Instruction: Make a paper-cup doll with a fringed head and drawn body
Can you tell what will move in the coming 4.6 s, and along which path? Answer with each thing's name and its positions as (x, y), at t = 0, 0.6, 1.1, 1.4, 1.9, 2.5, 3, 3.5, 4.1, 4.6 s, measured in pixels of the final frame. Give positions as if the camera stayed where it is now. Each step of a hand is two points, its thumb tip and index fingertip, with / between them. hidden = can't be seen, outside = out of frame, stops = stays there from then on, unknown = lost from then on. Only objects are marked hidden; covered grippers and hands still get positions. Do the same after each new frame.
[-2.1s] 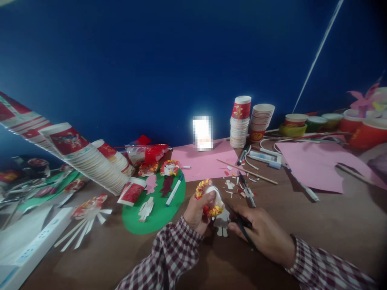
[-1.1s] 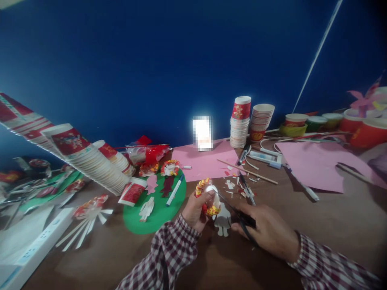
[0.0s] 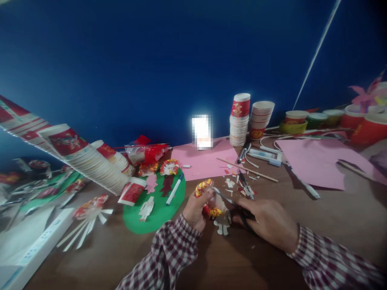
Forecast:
black-handled scissors: (235, 208) (235, 208) (235, 208) (235, 208) (235, 208) (234, 208) (234, 207) (234, 207) (235, 207) (255, 199)
right hand: (236, 216)/(241, 214) (233, 218)/(242, 220) (235, 217)/(239, 219) (234, 217)/(238, 215) (235, 217)/(240, 218) (236, 216)/(242, 217) (237, 216)/(240, 214) (237, 215)/(240, 213) (239, 213)/(240, 213) (248, 208)/(248, 195)

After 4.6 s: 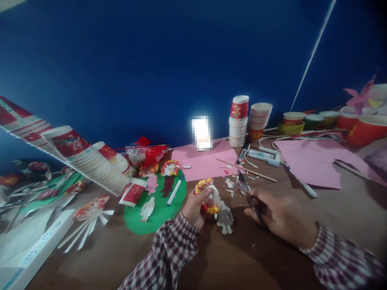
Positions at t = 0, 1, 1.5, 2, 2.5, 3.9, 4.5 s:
red and yellow fringed paper-cup head: (208, 197) (204, 195) (208, 193) (218, 193) (208, 192) (198, 190) (198, 190)
black-handled scissors: (254, 199) (280, 194) (291, 192) stops
white paper doll body cutout: (225, 218) (225, 218) (225, 218) (225, 218) (246, 234) (243, 230) (243, 230)
left hand: (215, 188)/(211, 188) (210, 192)/(207, 184) (203, 180)/(206, 178) (218, 184)/(217, 181) (209, 180)/(207, 174) (242, 203)/(237, 184) unknown

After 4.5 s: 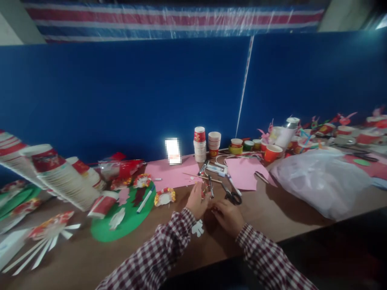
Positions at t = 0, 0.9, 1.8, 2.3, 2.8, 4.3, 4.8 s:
black-handled scissors: (229, 193) (229, 193) (229, 193) (229, 193) (229, 193) (233, 195) (237, 205)
white paper doll body cutout: (198, 228) (198, 228) (198, 222) (195, 223) (194, 226) (190, 220) (186, 218)
white marker with purple tip: (235, 187) (235, 187) (235, 185) (233, 179) (225, 184) (210, 190) (210, 190)
right hand: (215, 209)/(212, 209) (228, 172)/(229, 168) (235, 182)/(236, 181) (237, 176)/(239, 173) (232, 188)/(233, 184) (234, 197)/(232, 197) (238, 204)/(235, 202)

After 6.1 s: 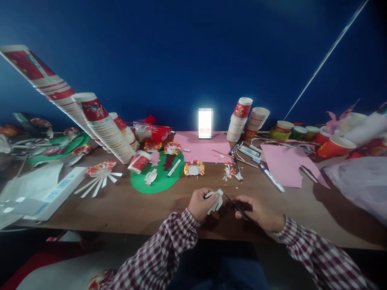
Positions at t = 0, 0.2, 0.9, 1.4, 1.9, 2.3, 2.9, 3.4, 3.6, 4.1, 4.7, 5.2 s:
black-handled scissors: (237, 207) (237, 207) (237, 205) (257, 189) (275, 188) (279, 190) (273, 185) hidden hidden hidden (273, 185) (273, 185)
white paper doll body cutout: (215, 201) (215, 200) (215, 200) (212, 196) (211, 196) (210, 197) (219, 194) (220, 198) (219, 195) (218, 188) stops
white marker with purple tip: (273, 179) (273, 179) (273, 179) (273, 179) (273, 179) (273, 179) (273, 179) hidden hidden hidden (268, 159) (228, 164)
left hand: (222, 195)/(218, 198) (222, 195)/(218, 199) (223, 194)/(217, 200) (216, 190)/(216, 190) (213, 199)/(211, 185) (204, 200)/(212, 194) (217, 200)/(221, 193) (223, 184)/(223, 184) (226, 191)/(226, 191) (223, 199)/(222, 199) (223, 203)/(222, 201) (222, 203)/(220, 200)
right hand: (233, 214)/(225, 203) (234, 214)/(226, 204) (234, 214)/(227, 207) (255, 198)/(252, 190) (277, 197)/(275, 184) (283, 196)/(280, 189) (276, 190)/(275, 187) (252, 176)/(248, 172) (243, 168)/(235, 165) (246, 168)/(239, 164) (270, 169)/(270, 162) (229, 175)/(230, 174)

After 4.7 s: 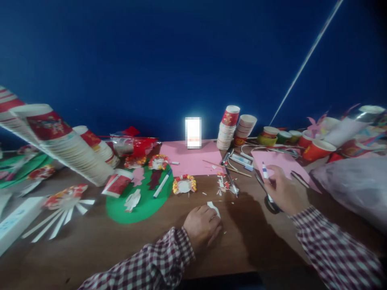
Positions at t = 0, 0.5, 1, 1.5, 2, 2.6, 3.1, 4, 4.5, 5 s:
white paper doll body cutout: (213, 209) (207, 204) stops
white marker with purple tip: (266, 177) (229, 192) (223, 193) (224, 188) (223, 191) (222, 191) (223, 190) (224, 190) (223, 195) (225, 193)
left hand: (219, 226)/(218, 223) (218, 227)/(215, 222) (217, 226)/(215, 221) (217, 223)/(215, 218) (217, 224)/(215, 215) (217, 223)/(214, 213) (216, 223)/(214, 214) (216, 223)/(214, 214) (213, 221)/(212, 213) (212, 220)/(213, 213)
right hand: (264, 180)/(263, 172) (223, 192)/(224, 190) (219, 195)/(217, 198) (220, 194)/(220, 195) (218, 196)/(218, 198) (217, 196)/(217, 197) (218, 196)/(218, 198) (219, 194)/(216, 195) (219, 192)/(216, 192) (222, 189)/(217, 185)

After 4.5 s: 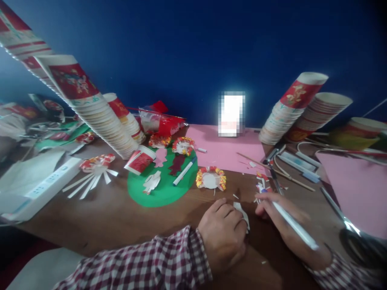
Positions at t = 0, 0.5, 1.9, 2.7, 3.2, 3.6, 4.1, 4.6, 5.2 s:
white marker with purple tip: (289, 219) (281, 211) (271, 199) (270, 199) (271, 199) (271, 200) (270, 199) (271, 200) (274, 198)
right hand: (264, 203)/(257, 200) (269, 199)/(261, 191) (252, 200)/(250, 201) (250, 200)/(248, 201) (251, 200)/(248, 201) (251, 200)/(248, 202) (251, 202)/(249, 203) (252, 203)/(250, 205) (254, 203)/(253, 205)

